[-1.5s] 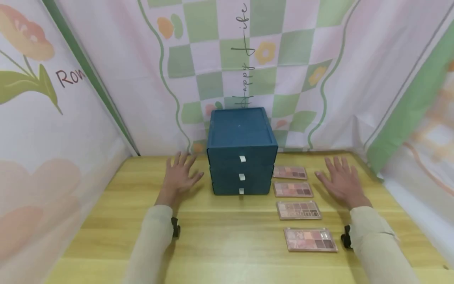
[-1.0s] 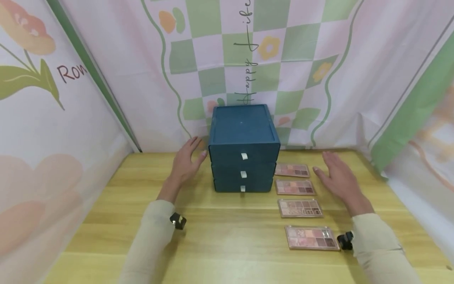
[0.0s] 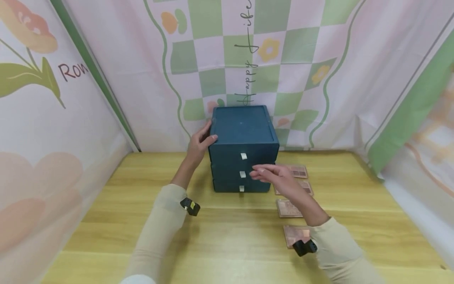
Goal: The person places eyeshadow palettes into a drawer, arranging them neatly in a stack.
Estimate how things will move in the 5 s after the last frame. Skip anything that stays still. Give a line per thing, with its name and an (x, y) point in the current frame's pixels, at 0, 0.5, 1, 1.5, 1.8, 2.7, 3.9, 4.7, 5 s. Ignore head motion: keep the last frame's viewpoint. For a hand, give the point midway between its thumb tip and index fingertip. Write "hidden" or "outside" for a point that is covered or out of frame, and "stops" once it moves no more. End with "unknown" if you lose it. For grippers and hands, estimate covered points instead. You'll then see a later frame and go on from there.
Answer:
dark teal drawer with white pull tab: (244, 153) (244, 153) (244, 152) (244, 152) (244, 155) (245, 160) (246, 168) (248, 173) (248, 175)
right hand: (264, 168) (251, 158) (247, 158) (248, 161) (248, 165) (250, 173) (251, 189) (251, 200) (252, 204)

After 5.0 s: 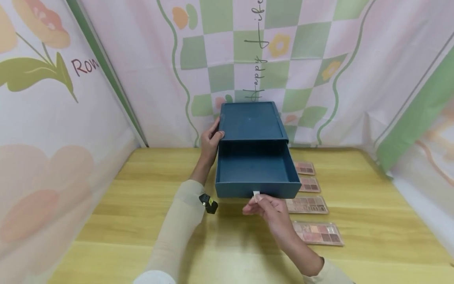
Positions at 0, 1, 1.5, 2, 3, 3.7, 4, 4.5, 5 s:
pink eyeshadow palette: (304, 168) (304, 168) (304, 168) (304, 168) (299, 165) (300, 166) (299, 163) (298, 156) (300, 152)
right hand: (261, 199) (297, 213) (323, 174) (323, 163) (314, 167) (314, 169) (314, 167) (317, 161) (320, 157)

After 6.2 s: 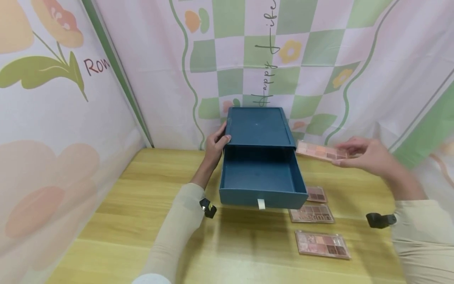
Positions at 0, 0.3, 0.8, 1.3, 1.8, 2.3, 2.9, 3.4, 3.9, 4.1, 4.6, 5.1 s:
pink eyeshadow palette: (321, 152) (325, 150) (317, 149) (294, 155) (273, 160) (263, 164) (250, 173) (248, 175) stops
right hand: (346, 155) (349, 153) (341, 153) (317, 159) (295, 162) (283, 165) (268, 174) (267, 178) (269, 179) (269, 174) (286, 168) (317, 163)

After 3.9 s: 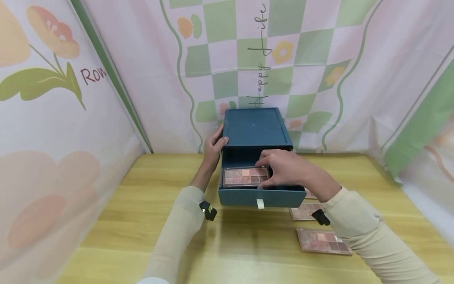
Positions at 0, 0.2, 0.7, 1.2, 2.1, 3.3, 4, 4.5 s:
right hand: (266, 179) (267, 174) (283, 167) (313, 160) (330, 181) (323, 191) (323, 192) (325, 187)

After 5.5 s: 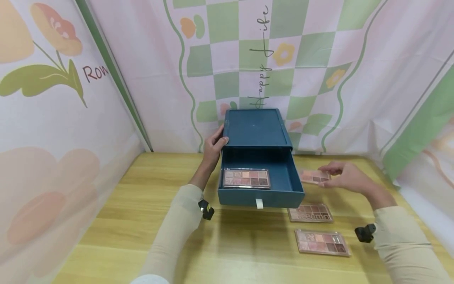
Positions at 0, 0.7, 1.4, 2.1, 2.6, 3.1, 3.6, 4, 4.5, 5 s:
pink eyeshadow palette: (314, 177) (316, 171) (319, 165) (325, 161) (313, 157) (286, 160) (265, 162) (255, 167) (248, 173) (247, 173)
right hand: (329, 178) (335, 172) (343, 167) (349, 162) (337, 159) (309, 162) (286, 164) (275, 167) (268, 173) (268, 174)

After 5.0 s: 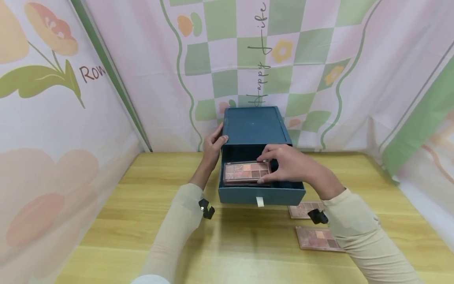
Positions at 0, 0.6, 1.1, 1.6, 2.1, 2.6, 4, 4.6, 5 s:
beige-brown eyeshadow palette: (304, 210) (304, 210) (304, 210) (304, 210) (304, 210) (304, 210) (313, 209) (312, 210) (313, 205)
right hand: (267, 172) (279, 164) (298, 162) (314, 171) (328, 180) (333, 195) (333, 210) (333, 210) (335, 205)

